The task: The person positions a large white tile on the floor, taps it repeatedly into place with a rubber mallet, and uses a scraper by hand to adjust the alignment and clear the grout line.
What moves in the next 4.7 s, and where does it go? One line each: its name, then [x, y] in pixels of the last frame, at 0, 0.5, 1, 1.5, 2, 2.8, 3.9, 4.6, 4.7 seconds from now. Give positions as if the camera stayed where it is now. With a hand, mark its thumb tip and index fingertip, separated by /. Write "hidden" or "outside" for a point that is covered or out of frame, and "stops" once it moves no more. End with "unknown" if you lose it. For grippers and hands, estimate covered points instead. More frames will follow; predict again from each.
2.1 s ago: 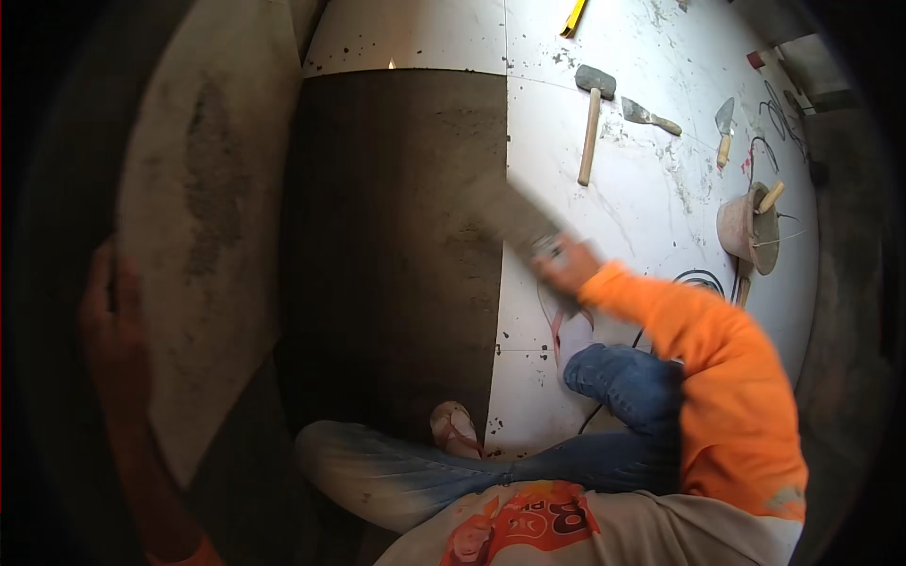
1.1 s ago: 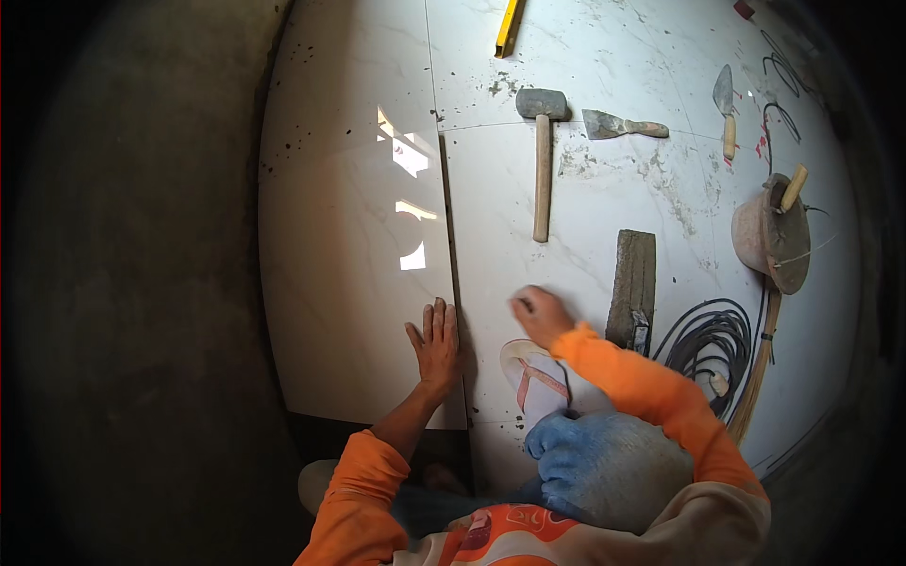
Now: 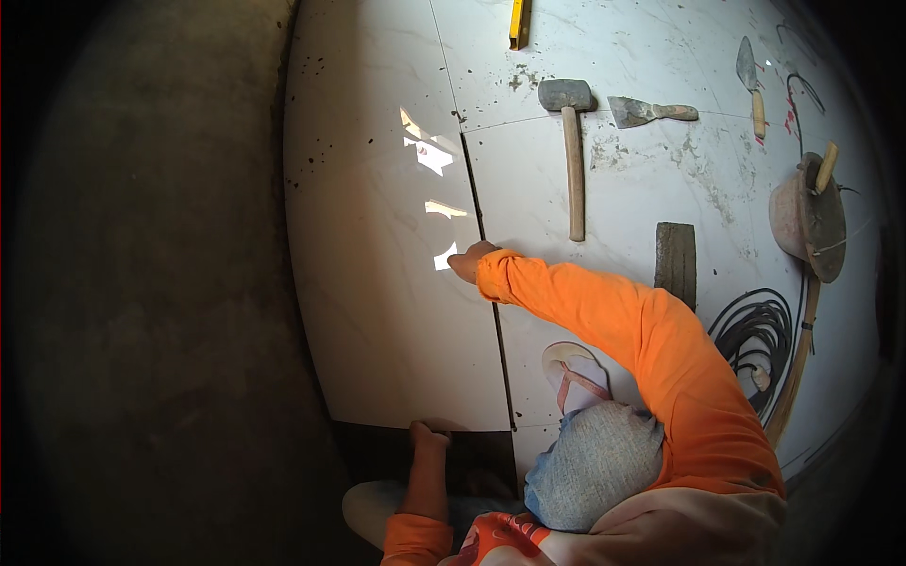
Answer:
large white marble-pattern tile: [394, 294] [393, 296] [390, 268] stops
rubber mallet with wooden handle: [571, 122] [571, 122] [571, 122] [447, 222] [434, 243] [454, 274] [423, 299] [376, 263] [376, 263]
left hand: [420, 418]/[426, 418] [415, 420]/[424, 417] [420, 393]/[406, 400] [383, 235]/[352, 218] [367, 194]/[347, 170] [366, 203]/[350, 177] [396, 284]/[386, 249] [383, 277]/[371, 253] [390, 281]/[378, 254]
right hand: [455, 260]/[475, 273] [468, 280]/[483, 257] [530, 173]/[548, 150] [485, 248]/[498, 232] [472, 275]/[493, 266] [454, 329]/[469, 334] [426, 341]/[436, 344] [417, 286]/[439, 267] [449, 225]/[472, 200]

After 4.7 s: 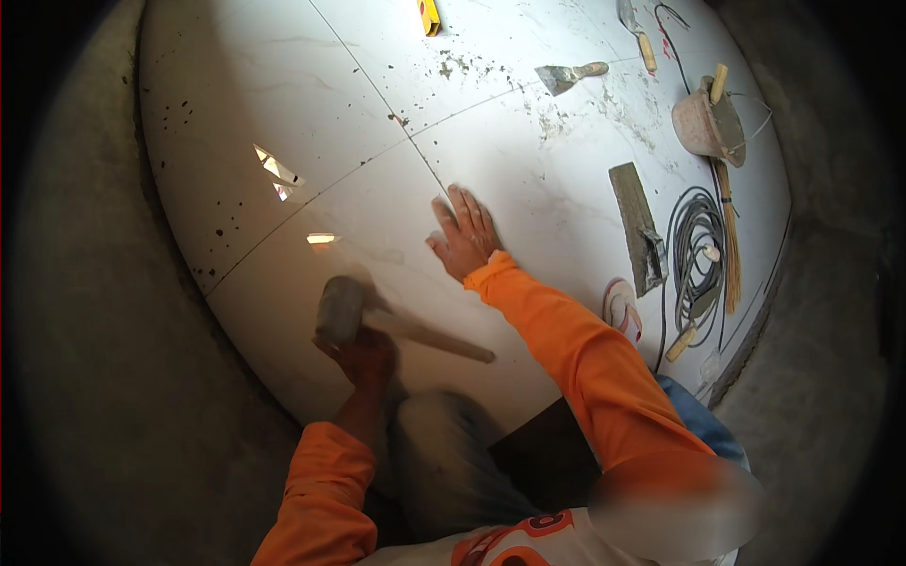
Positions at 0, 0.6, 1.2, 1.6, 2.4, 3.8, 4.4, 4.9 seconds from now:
metal scraper with wooden handle: [568, 75] [561, 81] [430, 154] [430, 172] [575, 412] [219, 285] [321, 199] [383, 153]
left hand: [373, 329]/[346, 307] [377, 350]/[339, 332] [375, 335]/[336, 319] [370, 331]/[332, 316] [371, 318]/[334, 300] [332, 349]/[287, 350] stops
right hand: [428, 240]/[441, 205] [584, 77]/[578, 59] [450, 181]/[455, 175] [465, 221]/[460, 211] [580, 430]/[585, 423] [235, 282]/[238, 269] [351, 182]/[351, 172] [413, 136]/[413, 126]

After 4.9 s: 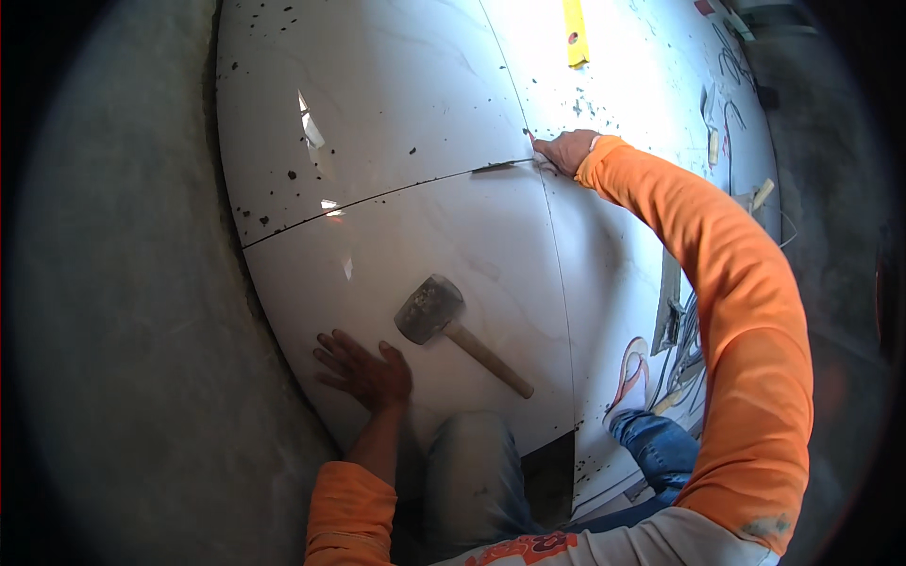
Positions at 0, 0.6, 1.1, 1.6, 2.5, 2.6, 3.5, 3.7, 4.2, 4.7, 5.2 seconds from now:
rubber mallet with wooden handle: [447, 325] [447, 325] [447, 325] [447, 325] [526, 320] [553, 321] [581, 321] [528, 278] [540, 280] [526, 299] [525, 311]
metal scraper with wooden handle: [511, 164] [522, 163] [554, 139] [628, 350] [625, 368] stops
left hand: [380, 345]/[333, 332] [383, 347]/[335, 332] [377, 342]/[334, 328] [363, 288]/[345, 255] [424, 260]/[402, 218] [422, 259]/[398, 216] [426, 257]/[406, 214] [415, 261]/[393, 220] [415, 258]/[394, 218] [423, 234]/[415, 185] [435, 228]/[426, 179]
right hand: [546, 162]/[544, 151] [556, 154]/[557, 147] [580, 136]/[583, 136] [621, 365]/[634, 363] [515, 371]/[516, 382] [532, 378]/[521, 386] [517, 365]/[508, 368] [518, 358]/[508, 360] [523, 350]/[516, 350] [514, 366]/[519, 373] [515, 369]/[520, 377]

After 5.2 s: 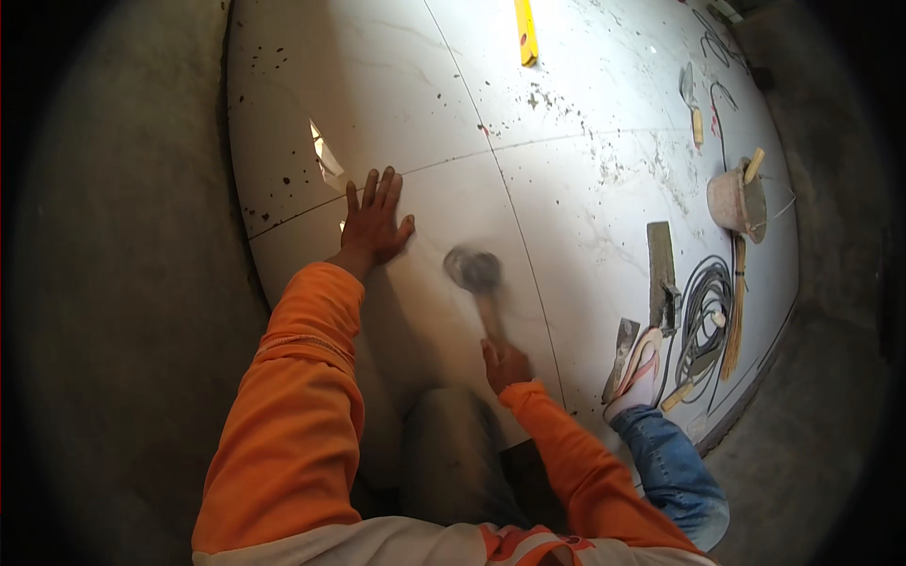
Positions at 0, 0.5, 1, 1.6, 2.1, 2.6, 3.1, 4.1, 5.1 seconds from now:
rubber mallet with wooden handle: [480, 284] [450, 287] [419, 315] [413, 299] [467, 315] [496, 344] [485, 340] [486, 341] [546, 300]
left hand: [400, 221]/[388, 178] [400, 214]/[381, 175] [393, 213]/[380, 176] [381, 248]/[376, 210] [432, 327]/[416, 293] [436, 325]/[423, 289] [439, 331]/[427, 292] [438, 328]/[428, 292] [389, 427]/[352, 425]
right hand: [481, 346]/[493, 358] [478, 342]/[491, 336] [468, 335]/[481, 332] [474, 365]/[480, 359] [500, 383]/[500, 387] [512, 398]/[516, 399] [506, 403]/[512, 400] [508, 407]/[513, 404] [524, 365]/[530, 371]

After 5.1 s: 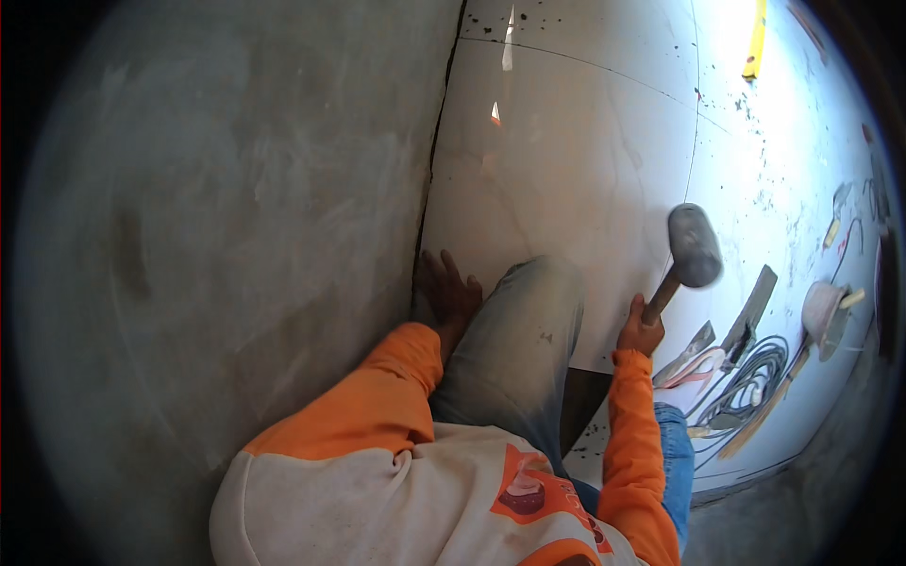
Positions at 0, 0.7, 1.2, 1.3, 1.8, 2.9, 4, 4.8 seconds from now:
rubber mallet with wooden handle: [687, 259] [620, 172] [624, 196] [676, 214] [669, 246] [549, 120] [630, 198] [667, 234]
left hand: [477, 278]/[448, 252] [529, 177]/[518, 134] [530, 179]/[519, 138] [528, 183]/[518, 140] [527, 184]/[519, 140] [540, 161]/[543, 124] [576, 151]/[575, 107] [590, 107]/[581, 67]
right hand: [633, 301]/[630, 312] [610, 222]/[613, 238] [614, 235]/[616, 249] [622, 233]/[623, 246] [631, 264]/[632, 270] [598, 209]/[599, 208] [618, 249]/[622, 258] [621, 249]/[617, 269]

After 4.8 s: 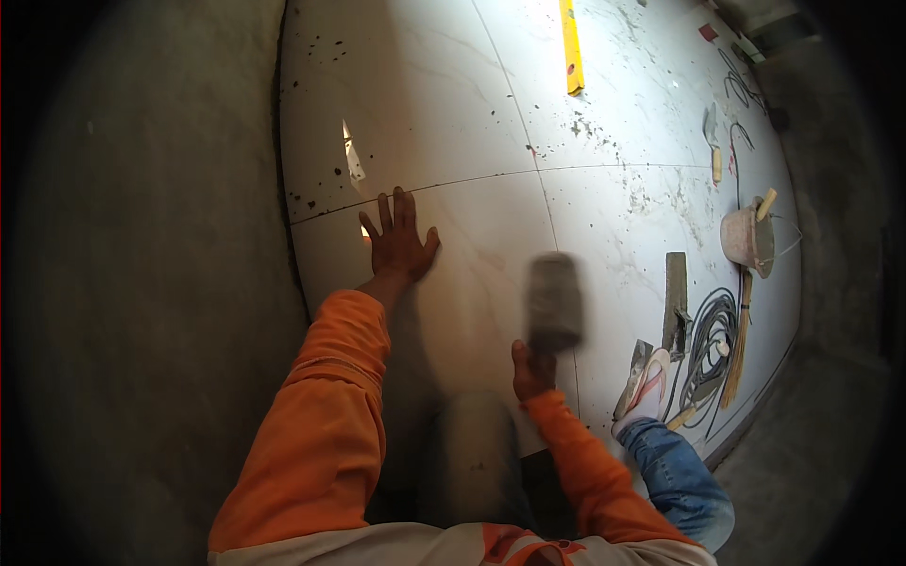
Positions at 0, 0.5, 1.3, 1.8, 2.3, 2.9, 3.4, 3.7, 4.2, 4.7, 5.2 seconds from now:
rubber mallet with wooden handle: [552, 310] [538, 304] [544, 330] [520, 340] [538, 341] [530, 338] [540, 349] [601, 386] [569, 381] [557, 369] [540, 368]
right hand: [515, 352]/[522, 366] [521, 355]/[528, 369] [519, 377]/[524, 377] [512, 388]/[520, 388] [524, 382]/[531, 389] [520, 393]/[529, 386] [516, 401]/[520, 394] [525, 403]/[532, 401] [513, 405]/[512, 398] [515, 410]/[521, 392] [519, 410]/[526, 398]

